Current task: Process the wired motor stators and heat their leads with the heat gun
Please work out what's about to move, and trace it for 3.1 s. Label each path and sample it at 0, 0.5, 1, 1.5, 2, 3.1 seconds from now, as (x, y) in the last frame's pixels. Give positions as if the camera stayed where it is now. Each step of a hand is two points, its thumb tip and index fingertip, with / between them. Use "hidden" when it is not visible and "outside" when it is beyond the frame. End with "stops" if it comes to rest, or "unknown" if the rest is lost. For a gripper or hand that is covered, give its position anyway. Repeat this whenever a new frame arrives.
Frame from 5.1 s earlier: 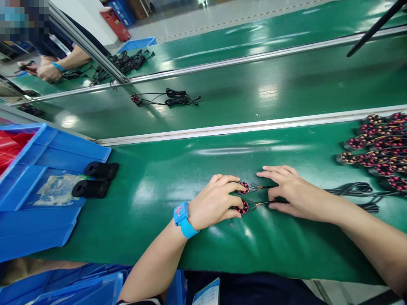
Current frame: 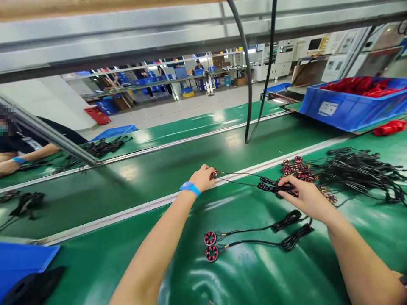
motor stator with black cable: (215, 172) (211, 215) (210, 215) (210, 215) (210, 213) (211, 221)
motor stator with black cable: (212, 176) (208, 225) (210, 232) (213, 234) (208, 238) (208, 238)
left hand: (213, 181)/(214, 175) (214, 229)/(212, 216) (210, 237)/(211, 234) (213, 238)/(214, 237) (210, 226)/(207, 215) (211, 225)/(211, 224)
right hand: (280, 193)/(278, 188) (281, 205)/(281, 200) (216, 222)/(216, 228) (216, 225)/(219, 229) (224, 215)/(218, 207) (218, 210)/(212, 206)

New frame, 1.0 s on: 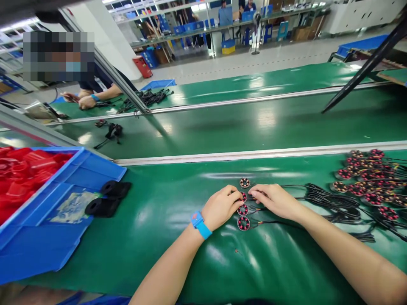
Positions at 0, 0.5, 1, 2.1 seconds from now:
left hand: (242, 201)/(243, 199) (245, 203)/(244, 202) (243, 192)/(243, 181) (244, 191)/(244, 190)
right hand: (252, 191)/(248, 195) (252, 193)/(251, 197) (262, 187)/(255, 178) (254, 181)/(247, 175)

